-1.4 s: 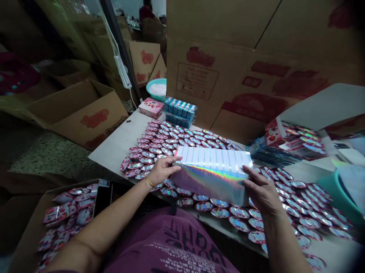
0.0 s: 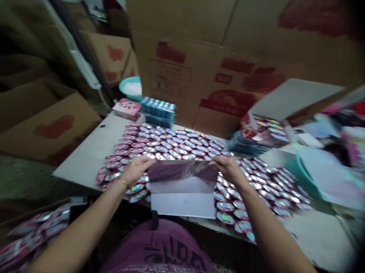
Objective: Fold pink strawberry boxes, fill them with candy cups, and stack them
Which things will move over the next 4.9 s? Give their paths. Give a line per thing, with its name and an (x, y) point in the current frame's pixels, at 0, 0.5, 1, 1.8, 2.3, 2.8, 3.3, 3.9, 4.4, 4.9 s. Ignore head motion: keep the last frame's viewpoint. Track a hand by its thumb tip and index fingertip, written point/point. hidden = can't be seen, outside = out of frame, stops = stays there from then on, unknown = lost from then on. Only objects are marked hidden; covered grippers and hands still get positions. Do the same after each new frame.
holographic sticker sheet with white backing: (183, 187) (166, 181) (154, 176) (143, 171) (143, 171) (154, 175) (149, 172) (129, 170) stops
holographic sticker strip: hidden hidden (149, 172) (113, 167) (113, 166) (124, 161) (124, 161) hidden hidden hidden
holographic sticker strip: hidden hidden hidden hidden hidden hidden (137, 163) (104, 178) (103, 179) (99, 179)
left hand: (156, 162)/(155, 165) (151, 163)/(152, 167) (143, 164)/(142, 170) (101, 164)/(102, 166) (105, 162)/(104, 159) (144, 162)/(144, 164) (138, 162)/(139, 161) (94, 182)/(97, 184) (95, 185)/(99, 186) (95, 185)/(98, 187)
right hand: (209, 163)/(210, 167) (153, 168)/(149, 163) (144, 168)/(144, 171) (113, 163)/(114, 166) (112, 162)/(111, 162) (149, 160)/(146, 157) (133, 162)/(134, 163) (102, 169)/(107, 171) (98, 171)/(101, 171) (99, 166)/(101, 166)

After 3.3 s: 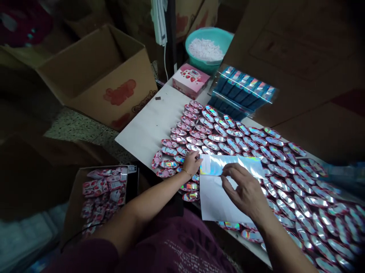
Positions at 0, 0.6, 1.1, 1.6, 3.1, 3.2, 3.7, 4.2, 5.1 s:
holographic sticker sheet with white backing: (226, 187) (215, 187) (215, 187) (215, 187) (246, 202) (249, 202) (244, 204) stops
holographic sticker strip: (217, 173) (164, 165) (158, 160) stops
holographic sticker strip: hidden hidden hidden hidden hidden (226, 180) (189, 178) (166, 180) (166, 175)
left hand: (201, 159)/(201, 157) (158, 170)/(159, 172) (153, 167)/(155, 168) (153, 167)/(154, 169) (214, 167)/(214, 163) (214, 166)/(214, 163) (184, 185)/(183, 181) (159, 181)/(160, 182) (163, 172)/(160, 166)
right hand: (220, 176)/(219, 176) (167, 159)/(171, 161) (157, 154)/(159, 154) (161, 151)/(162, 151) (229, 175)/(224, 172) (235, 177)/(231, 176) (196, 175)/(196, 175) (173, 178)/(173, 178) (193, 179)/(188, 174)

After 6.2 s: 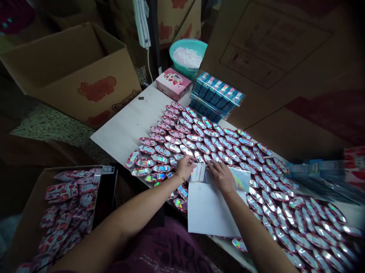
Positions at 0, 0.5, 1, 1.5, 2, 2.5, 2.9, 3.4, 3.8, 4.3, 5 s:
holographic sticker sheet with white backing: (216, 199) (208, 193) (202, 187) (205, 185) (205, 185) (205, 185) (204, 188) (210, 194) (208, 192) (213, 189) (213, 189)
holographic sticker strip: hidden hidden (190, 162) (146, 147) (146, 142) (145, 140) hidden hidden hidden hidden hidden
holographic sticker strip: hidden hidden hidden hidden hidden hidden hidden hidden (205, 162) (174, 150) (171, 146)
left hand: (195, 165)/(195, 161) (189, 161)/(188, 156) (180, 157)/(182, 155) (141, 145)/(143, 147) (142, 139)/(141, 140) (146, 136)/(146, 133) (190, 162)/(190, 161) (192, 169)/(190, 164) (194, 161)/(193, 160) (169, 147)/(167, 146) (167, 136)/(169, 130)
right hand: (209, 169)/(205, 161) (198, 166)/(195, 159) (202, 160)/(201, 163) (153, 145)/(153, 148) (153, 142)/(152, 144) (154, 146)/(152, 140) (203, 160)/(200, 155) (202, 168)/(197, 164) (212, 160)/(212, 164) (181, 148)/(180, 151) (179, 141)/(179, 142)

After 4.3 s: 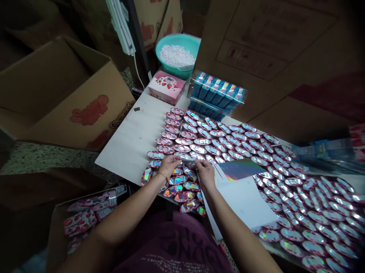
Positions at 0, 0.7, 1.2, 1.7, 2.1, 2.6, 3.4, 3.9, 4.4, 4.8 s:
holographic sticker sheet with white backing: (238, 196) (238, 196) (235, 197) (233, 197) (234, 196) (235, 194) (235, 194) (231, 196) (236, 200) (243, 200)
holographic sticker strip: (188, 161) (181, 155) (184, 156) hidden hidden hidden hidden hidden hidden hidden
holographic sticker strip: hidden hidden hidden hidden hidden (196, 158) (166, 149) hidden hidden hidden
left hand: (183, 161)/(180, 158) (176, 146)/(176, 140) (177, 152)/(179, 147) (212, 172)/(209, 168) (210, 169)/(209, 169) (191, 164)/(191, 161) (160, 148)/(159, 148) (212, 170)/(206, 162) (213, 170)/(211, 168) (215, 166)/(213, 167)
right hand: (196, 160)/(195, 162) (190, 149)/(190, 150) (212, 167)/(207, 161) (222, 167)/(218, 161) (231, 172)/(228, 170) (202, 155)/(204, 159) (171, 151)/(172, 151) (228, 162)/(225, 157) (230, 170)/(224, 166) (244, 160)/(242, 163)

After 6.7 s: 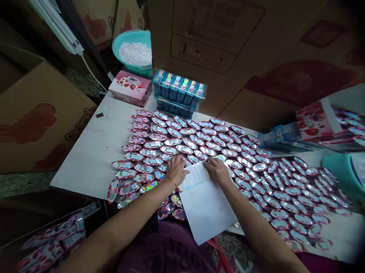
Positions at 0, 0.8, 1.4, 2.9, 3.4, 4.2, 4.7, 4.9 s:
holographic sticker sheet with white backing: (205, 197) (193, 197) (193, 197) (213, 200) (217, 199) (202, 197) stops
holographic sticker strip: hidden (173, 153) (134, 156) hidden hidden hidden hidden hidden
holographic sticker strip: hidden hidden hidden hidden (225, 167) (132, 154) (129, 148) (131, 149)
left hand: (189, 172)/(185, 167) (165, 155)/(169, 151) (126, 157)/(127, 155) (204, 186)/(209, 175) (205, 185)/(210, 175) (124, 154)/(126, 155) (121, 148)/(120, 148) (122, 147)/(120, 142)
right hand: (206, 165)/(202, 162) (178, 152)/(181, 154) (139, 155)/(144, 156) (215, 166)/(210, 159) (231, 172)/(228, 172) (139, 153)/(141, 155) (136, 148)/(137, 147) (151, 148)/(150, 147)

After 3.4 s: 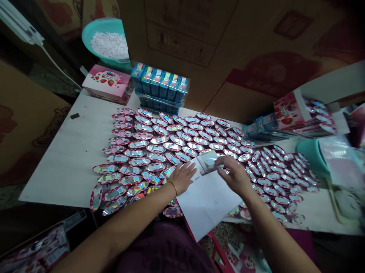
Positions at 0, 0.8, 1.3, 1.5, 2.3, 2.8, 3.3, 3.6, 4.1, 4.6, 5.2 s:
holographic sticker sheet with white backing: (204, 193) (188, 194) (188, 194) (188, 194) (204, 192) (175, 186) (157, 188) (161, 190) (167, 187) (160, 187) (160, 187)
holographic sticker strip: (210, 162) (114, 157) (111, 150) (113, 151) hidden hidden hidden hidden hidden hidden hidden
holographic sticker strip: hidden hidden hidden hidden hidden hidden hidden hidden (158, 144) (140, 139) (140, 136)
left hand: (193, 181)/(198, 170) (104, 157)/(107, 159) (102, 152)/(101, 151) (102, 150)/(99, 145) (190, 168)/(188, 164) (159, 156)/(157, 157) (145, 158)/(143, 160) (146, 158)/(145, 160) (144, 151)/(149, 150) (134, 138)/(135, 140) (131, 135)/(129, 130)
right hand: (215, 166)/(213, 166) (121, 155)/(124, 157) (119, 150)/(120, 149) (134, 149)/(133, 148) (203, 159)/(203, 154) (181, 146)/(176, 144) (163, 149)/(160, 143) (168, 152)/(163, 149) (165, 139)/(167, 143) (145, 137)/(148, 140) (150, 134)/(150, 134)

